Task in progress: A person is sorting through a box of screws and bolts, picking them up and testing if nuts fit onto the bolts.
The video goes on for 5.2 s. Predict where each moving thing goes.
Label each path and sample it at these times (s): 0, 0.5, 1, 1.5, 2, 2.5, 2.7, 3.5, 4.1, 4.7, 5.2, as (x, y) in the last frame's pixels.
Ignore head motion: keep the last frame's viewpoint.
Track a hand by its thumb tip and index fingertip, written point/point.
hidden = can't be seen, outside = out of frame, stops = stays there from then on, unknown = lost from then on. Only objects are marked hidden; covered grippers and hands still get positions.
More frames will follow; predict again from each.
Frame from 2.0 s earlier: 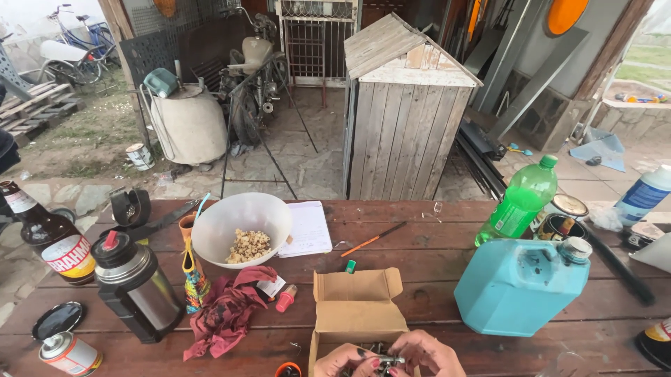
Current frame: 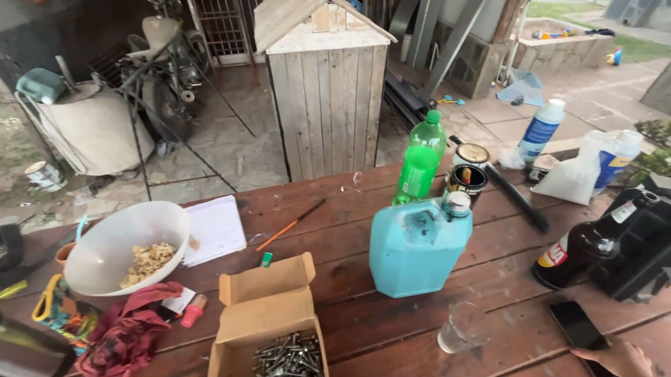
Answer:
right hand: (587, 338)/(614, 321) (543, 330)/(574, 319) (438, 352)/(435, 326) outside/(258, 371) outside/(253, 376) outside outside outside outside outside outside

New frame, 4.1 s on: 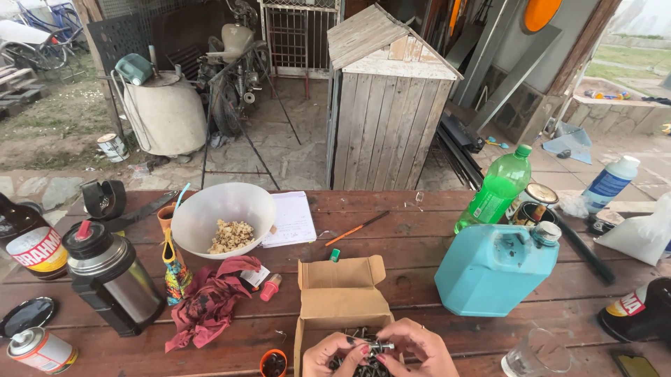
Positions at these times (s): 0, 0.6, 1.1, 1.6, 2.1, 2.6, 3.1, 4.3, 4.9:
left hand: (367, 345)/(368, 347) (370, 346)/(370, 346) (374, 348)/(374, 351) (376, 350)/(375, 353) (373, 348)/(371, 340) (380, 356)/(377, 342) (377, 354)/(376, 344) stops
right hand: (378, 354)/(378, 338) (378, 351)/(378, 337) (380, 345)/(381, 347) (379, 337)/(391, 366) (390, 328)/(401, 361) (387, 335)/(389, 360) (388, 347)/(385, 347) (382, 344)/(379, 342) (384, 334)/(389, 361)

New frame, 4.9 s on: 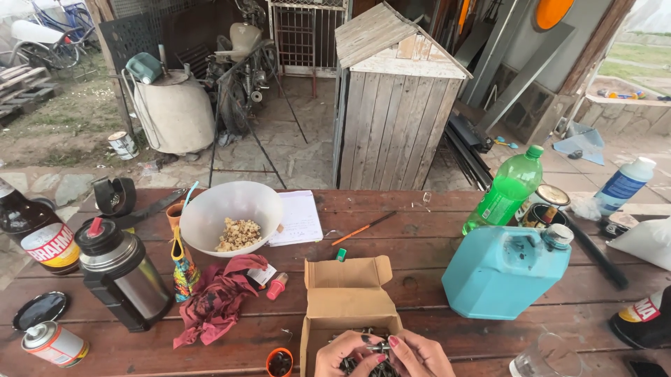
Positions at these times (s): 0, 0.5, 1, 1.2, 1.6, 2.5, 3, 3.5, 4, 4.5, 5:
left hand: (383, 352)/(381, 341) (380, 348)/(377, 339) (378, 347)/(376, 337) (378, 348)/(376, 338) (379, 349)/(376, 340) (379, 352)/(376, 341) (382, 354)/(378, 342) (380, 356)/(377, 344) (377, 353)/(376, 341) (372, 351)/(371, 339) (368, 346)/(367, 339)
right hand: (390, 334)/(395, 361) (393, 334)/(390, 346) (388, 345)/(383, 338) (390, 344)/(383, 338) (390, 339)/(384, 349) (390, 347)/(386, 342) (393, 332)/(403, 365) (395, 332)/(398, 360) (390, 344)/(387, 343) (385, 345)/(383, 345) (381, 342)/(378, 350)

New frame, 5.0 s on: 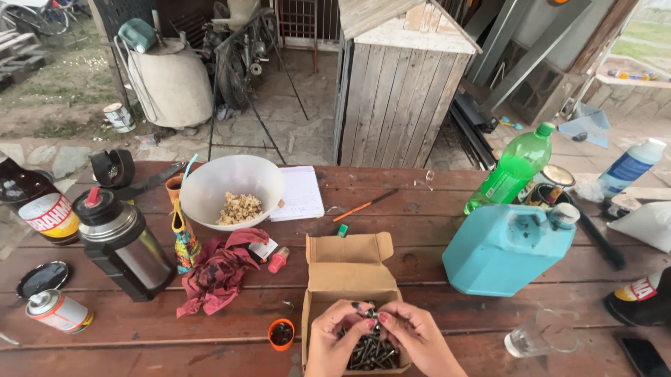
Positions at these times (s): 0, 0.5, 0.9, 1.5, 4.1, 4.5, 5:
metal bolt with nut: hidden hidden hidden hidden (345, 313) (381, 303) (383, 309)
left hand: (372, 319)/(370, 312) (327, 326)/(330, 318) (316, 339)/(324, 340) (331, 346)/(333, 350) (544, 369)/outside (381, 308)/(383, 304) (374, 306)/(374, 309)
right hand: (384, 315)/(381, 323) (374, 325)/(374, 322) (371, 334)/(370, 327) (368, 338)/(367, 333) (352, 317)/(350, 306) (397, 304)/(388, 295) (392, 318)/(389, 302)

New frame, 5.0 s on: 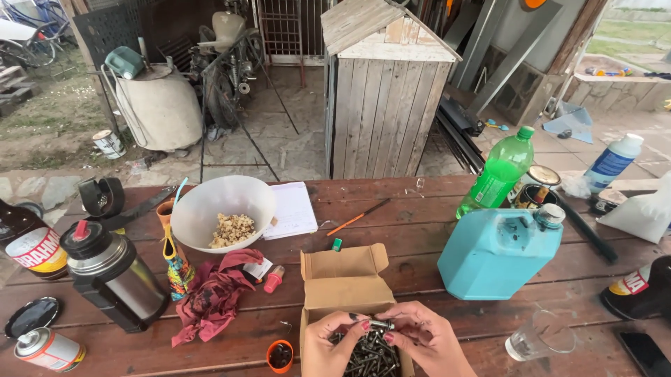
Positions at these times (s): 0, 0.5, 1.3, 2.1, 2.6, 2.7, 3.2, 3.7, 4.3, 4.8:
right hand: (387, 333)/(383, 316) (388, 328)/(387, 327) (391, 321)/(388, 336) (382, 331)/(381, 318) (383, 325)/(381, 314) (383, 329)/(384, 313) (389, 320)/(390, 336) (386, 325)/(391, 335) (385, 324)/(386, 327) (384, 329)/(386, 320)

